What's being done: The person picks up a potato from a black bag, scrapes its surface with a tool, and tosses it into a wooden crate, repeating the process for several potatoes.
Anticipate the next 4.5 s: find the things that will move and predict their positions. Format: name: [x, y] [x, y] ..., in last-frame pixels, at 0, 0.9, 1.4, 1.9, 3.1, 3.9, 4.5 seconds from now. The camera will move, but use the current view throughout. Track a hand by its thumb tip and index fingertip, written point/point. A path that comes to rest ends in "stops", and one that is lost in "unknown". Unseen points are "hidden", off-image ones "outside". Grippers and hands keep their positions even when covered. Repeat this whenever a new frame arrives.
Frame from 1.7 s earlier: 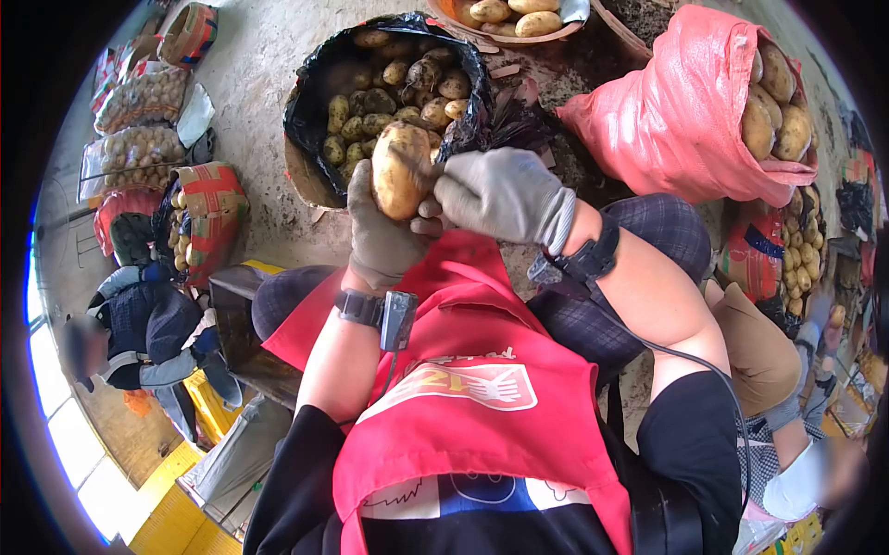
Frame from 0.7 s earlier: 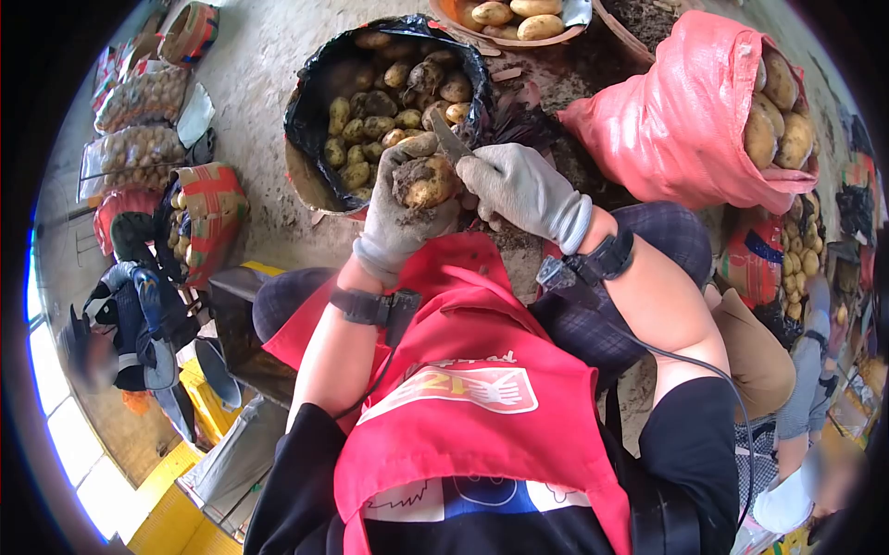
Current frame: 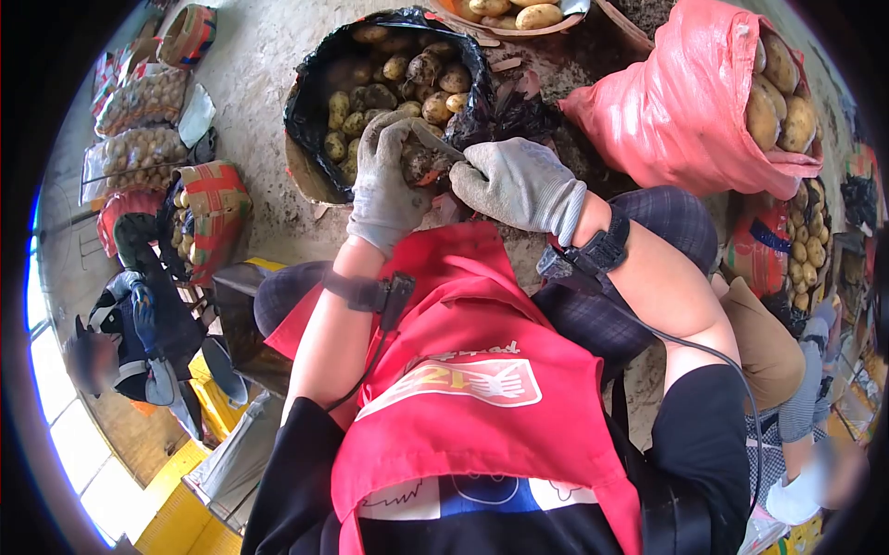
wooden-handled knife: [456, 154] [467, 141] [452, 158] [458, 168] [444, 181] [503, 158] [441, 192]
large oblong potato: [424, 160] [424, 175] [423, 166] [439, 150] [428, 154] [439, 147] [410, 165]
left hand: [427, 177]/[416, 125] [451, 217]/[439, 148] [454, 200]/[423, 136] [467, 174]/[436, 133] [450, 184]/[412, 129] [363, 161]/[403, 139] [376, 157]/[426, 142]
right hand: [452, 176]/[472, 179] [436, 147]/[434, 146] [449, 175]/[471, 177] [450, 171]/[471, 176] [441, 180]/[470, 184] [462, 107]/[446, 113] [443, 203]/[462, 197]

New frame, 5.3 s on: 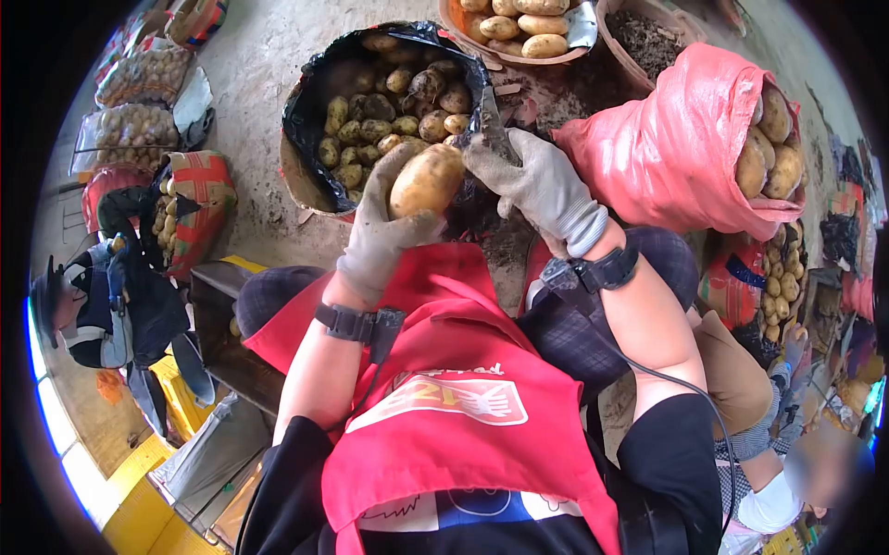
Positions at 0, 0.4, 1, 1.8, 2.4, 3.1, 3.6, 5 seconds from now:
wooden-handled knife: [506, 155] [492, 173] [508, 209] [494, 145] [505, 171] [486, 161] [503, 183] [453, 197]
large oblong potato: [426, 182] [407, 177] [232, 317] hidden hidden hidden hidden hidden
oval yellow potato: hidden hidden [412, 153] [412, 153] [419, 152] [411, 127] [375, 177] [435, 171]
left hand: [433, 216]/[411, 144] [419, 208]/[379, 143] [235, 317]/[221, 311] [392, 155]/[409, 132] [406, 164]/[420, 139] [395, 129]/[423, 101] [365, 225]/[358, 127] [448, 218]/[428, 131]
right hand: [467, 162]/[479, 173] [452, 196]/[441, 146] [513, 144]/[502, 149] [500, 97]/[481, 103] [499, 123]/[482, 122] [468, 131]/[456, 144] [484, 152]/[474, 163] [452, 209]/[473, 214]

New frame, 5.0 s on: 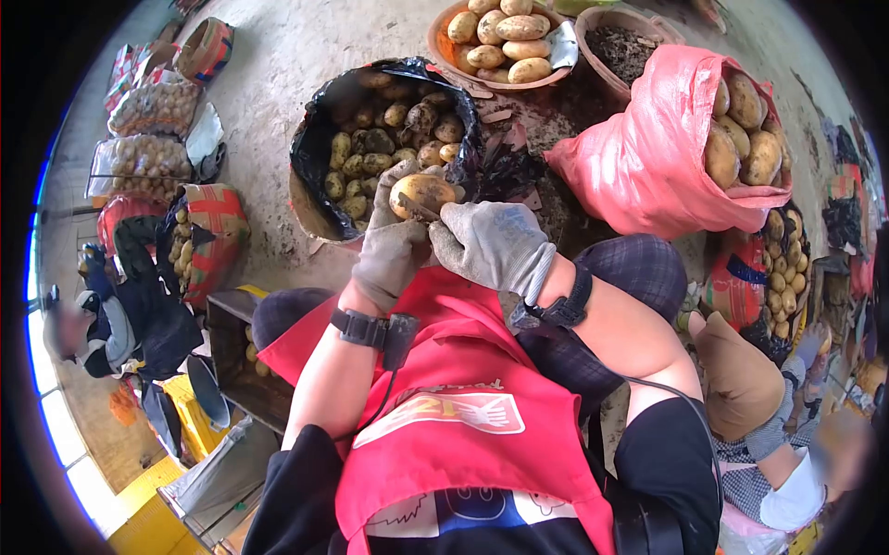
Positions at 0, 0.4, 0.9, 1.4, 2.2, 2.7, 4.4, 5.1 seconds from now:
wooden-handled knife: [436, 218] [436, 225] [484, 196] [483, 227] [515, 152] [499, 143] [445, 242] [436, 188]
oval yellow potato: [424, 197] [426, 202] [426, 193] [434, 202] [502, 140] [486, 142] [165, 545] hidden
small brownish potato: [432, 153] [432, 153] [432, 153] [432, 153] [432, 153] [430, 132] hidden [432, 155]
left hand: [433, 237]/[411, 161] [435, 237]/[415, 166] [442, 226]/[420, 160] [442, 224]/[421, 167] [449, 161]/[449, 136] [419, 114]/[433, 105] [167, 551]/[160, 535] [169, 407]/[155, 394]
right hand: [435, 228]/[456, 232] [435, 230]/[456, 234] [452, 195]/[440, 175] [449, 192]/[440, 196] [497, 116]/[496, 126] [478, 115]/[478, 124] [384, 196]/[381, 218] [411, 151]/[406, 148]

